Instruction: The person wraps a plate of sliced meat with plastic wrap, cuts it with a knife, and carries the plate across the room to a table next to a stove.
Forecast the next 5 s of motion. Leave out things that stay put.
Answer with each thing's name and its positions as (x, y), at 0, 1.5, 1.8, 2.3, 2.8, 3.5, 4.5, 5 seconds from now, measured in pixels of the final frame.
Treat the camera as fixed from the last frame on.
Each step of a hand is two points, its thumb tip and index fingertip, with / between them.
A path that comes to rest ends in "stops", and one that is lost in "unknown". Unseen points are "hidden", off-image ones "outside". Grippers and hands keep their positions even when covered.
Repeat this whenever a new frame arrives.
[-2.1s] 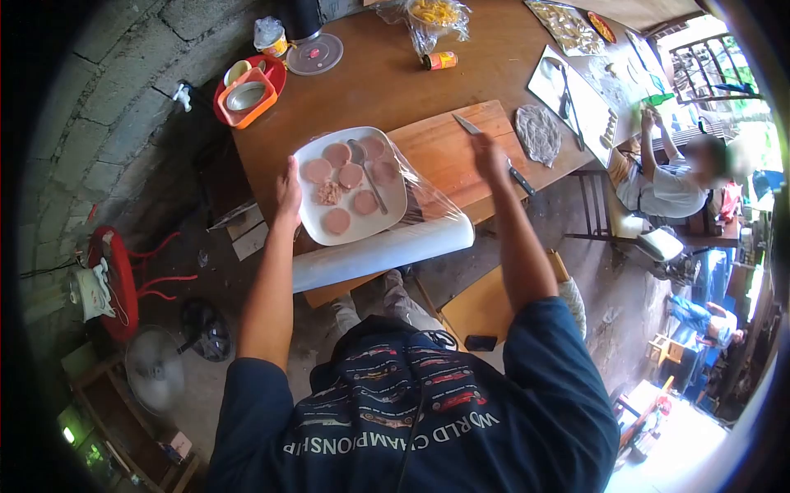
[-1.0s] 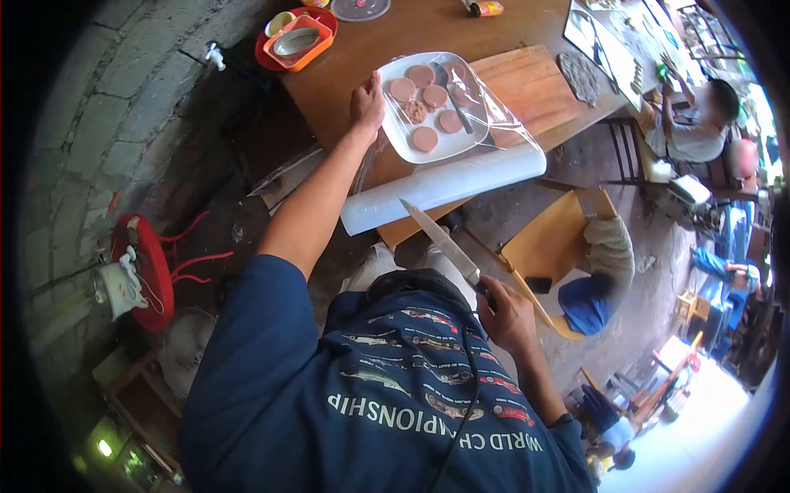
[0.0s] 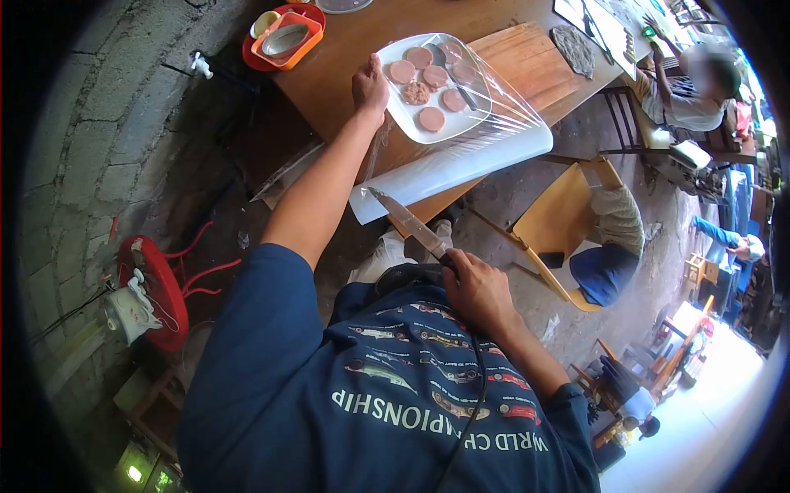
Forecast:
white square plate of sliced meat: (433, 88) (438, 78) (437, 73) (436, 69) (433, 65) (408, 50) (470, 60) (458, 48)
black-handled kitchen knife: (422, 234) (469, 175) (497, 177) (538, 156) (562, 153) (536, 66) (568, 90) (568, 90)
left hand: (373, 55)/(387, 61) (377, 42)/(389, 49) (377, 37)/(385, 44) (377, 32)/(385, 40) (374, 26)/(378, 33) (332, 28)/(328, 30) (366, 45)/(381, 51) (394, 150)/(373, 141)
right hand: (451, 276)/(454, 257) (480, 202)/(487, 199) (512, 209)/(518, 204) (554, 188)/(558, 186) (576, 179)/(579, 172) (553, 93)/(554, 83) (530, 42)/(508, 48) (526, 28)/(505, 40)

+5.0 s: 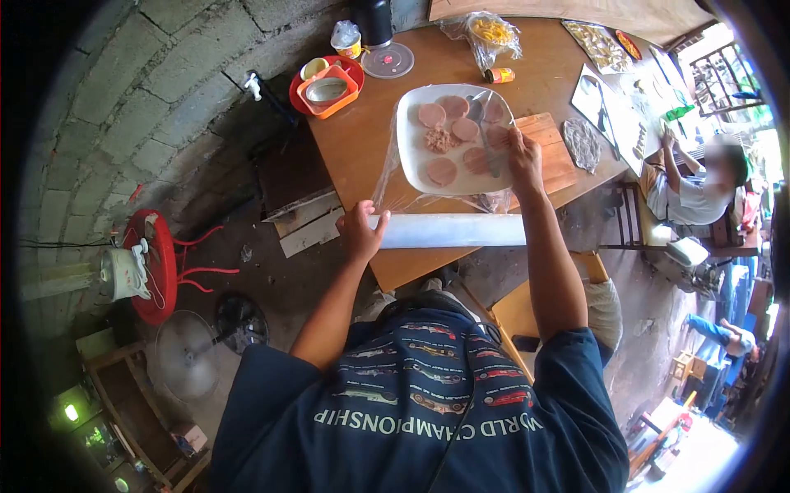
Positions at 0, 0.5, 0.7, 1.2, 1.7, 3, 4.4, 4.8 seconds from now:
white square plate of sliced meat: (454, 139) (468, 132) (478, 132) (486, 136) (552, 106) (483, 179) (466, 228) (463, 224)
roll of plastic wrap: (449, 230) (445, 232) (443, 231) (438, 233) (457, 309) stops
left hand: (387, 216)/(373, 204) (379, 221)/(367, 203) (372, 218)/(365, 203) (361, 199)/(362, 197) (335, 207)/(338, 204) (423, 136)/(449, 140) (407, 182)/(439, 181) (403, 180)/(431, 180)
right hand: (515, 128)/(496, 136) (522, 123)/(507, 132) (531, 124)/(516, 133) (538, 131)/(523, 139) (589, 129)/(577, 143) (550, 188)/(530, 189) (457, 144)/(458, 142) (534, 151)/(528, 146)

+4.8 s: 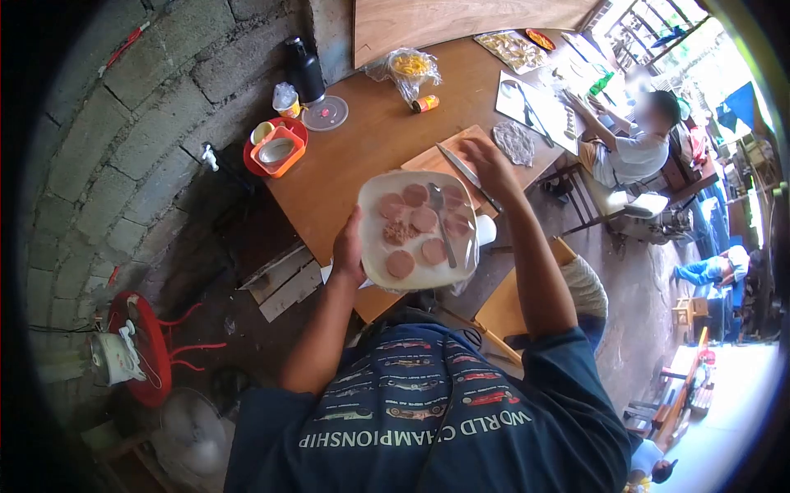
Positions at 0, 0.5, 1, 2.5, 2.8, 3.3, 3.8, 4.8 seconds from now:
white square plate of sliced meat: (417, 230) (422, 198) (413, 186) (500, 232) (511, 243) (495, 249) (470, 277) (491, 277)
left hand: (359, 205)/(382, 202) (358, 185)/(378, 181) (351, 183)/(366, 175) (440, 199)/(457, 198) (447, 214)/(459, 208) (454, 239)/(491, 232) (413, 235)/(458, 238) unknown
right hand: (460, 154)/(455, 152) (493, 214)/(457, 200) (455, 243)/(428, 241) (520, 280)/(513, 259) (552, 298)/(536, 266) (553, 288)/(532, 266) (542, 302)/(517, 286) (557, 307)/(533, 290)

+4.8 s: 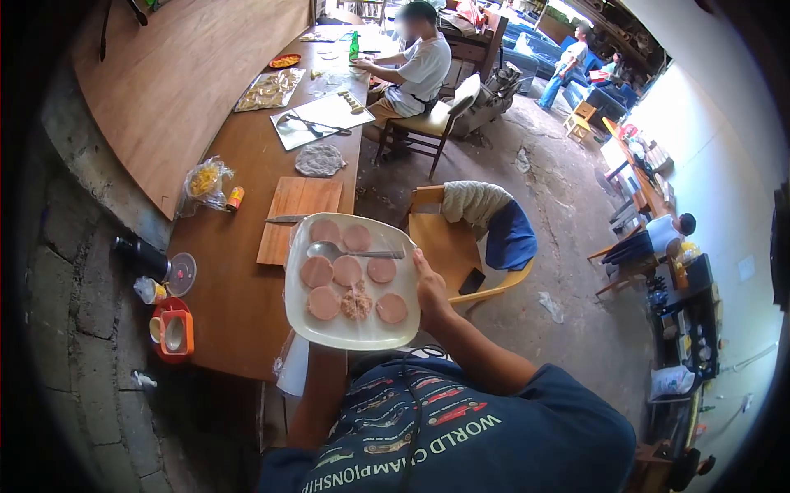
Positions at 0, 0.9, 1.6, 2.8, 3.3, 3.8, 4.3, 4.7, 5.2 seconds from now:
white square plate of sliced meat: (352, 281) (361, 286) (343, 307) (340, 313) (340, 314) (350, 327) (340, 325) (338, 317) (346, 301)
right hand: (420, 249)/(393, 256) (424, 241)/(398, 255) (396, 252)/(376, 268) (388, 257)/(369, 272) (391, 240)/(364, 253) (379, 248)/(364, 265) (391, 274)/(360, 285) (393, 268)/(361, 275) (403, 253)/(367, 259)

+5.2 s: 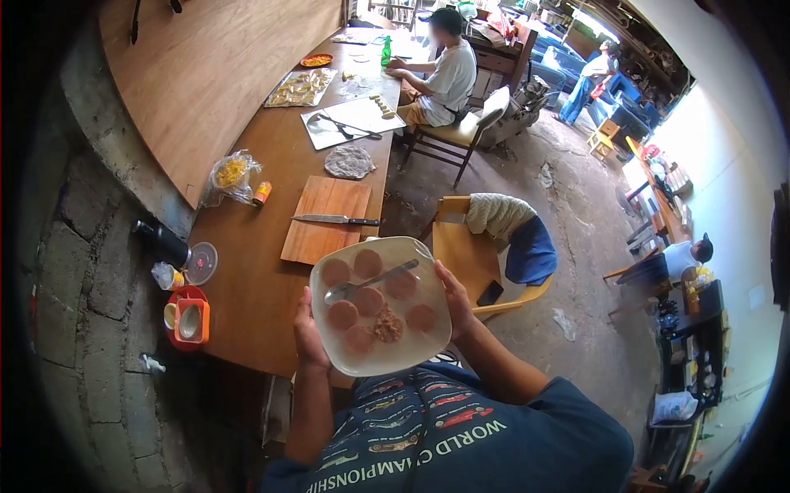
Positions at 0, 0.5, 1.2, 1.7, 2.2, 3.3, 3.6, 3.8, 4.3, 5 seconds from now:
white square plate of sliced meat: (379, 304) (384, 283) (365, 296) (352, 319) (368, 276) (367, 304) (382, 295) (383, 297) (377, 307) (364, 309)
left hand: (302, 290)/(335, 279) (307, 323)/(343, 308) (295, 306)/(318, 288) (309, 320)/(322, 289) (302, 326)/(319, 306) (303, 315)/(317, 293) (320, 323)/(334, 302) (324, 333)/(341, 304) (308, 321)/(330, 302) (291, 323)/(289, 293)
right hand: (438, 262)/(403, 265) (446, 252)/(414, 252) (430, 256)/(395, 258) (414, 269)/(376, 274) (431, 247)/(399, 245) (431, 260)/(399, 262) (442, 257)/(410, 258) (440, 259)/(411, 261) (433, 264)/(401, 269) (427, 257)/(401, 262)

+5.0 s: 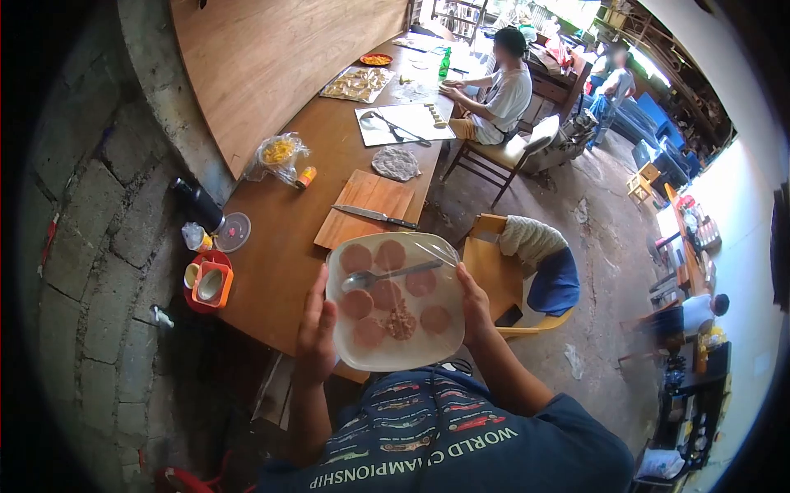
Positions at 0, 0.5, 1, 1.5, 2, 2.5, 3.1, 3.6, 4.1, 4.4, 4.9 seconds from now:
white square plate of sliced meat: (395, 301) (380, 304) (369, 316) (368, 327) (369, 329) (367, 326) (365, 323) (381, 322) (380, 330) stops
left hand: (324, 299)/(326, 271) (315, 296)/(322, 278) (292, 277)/(305, 262) (287, 293)/(325, 286) (288, 297)/(328, 288) (283, 304)/(328, 291) (282, 308)/(324, 291) (298, 304)/(339, 289) (277, 270)/(338, 261) (311, 281)/(344, 284) (315, 283)/(359, 284)
right hand: (463, 264)/(437, 264) (447, 269)/(421, 270) (430, 269)/(404, 275) (428, 280)/(403, 290) (430, 283)/(409, 293) (435, 304)/(412, 308) (429, 300)/(408, 300) (436, 273)/(416, 283) (433, 279)/(413, 288) (435, 279)/(414, 287) (438, 275)/(411, 283)

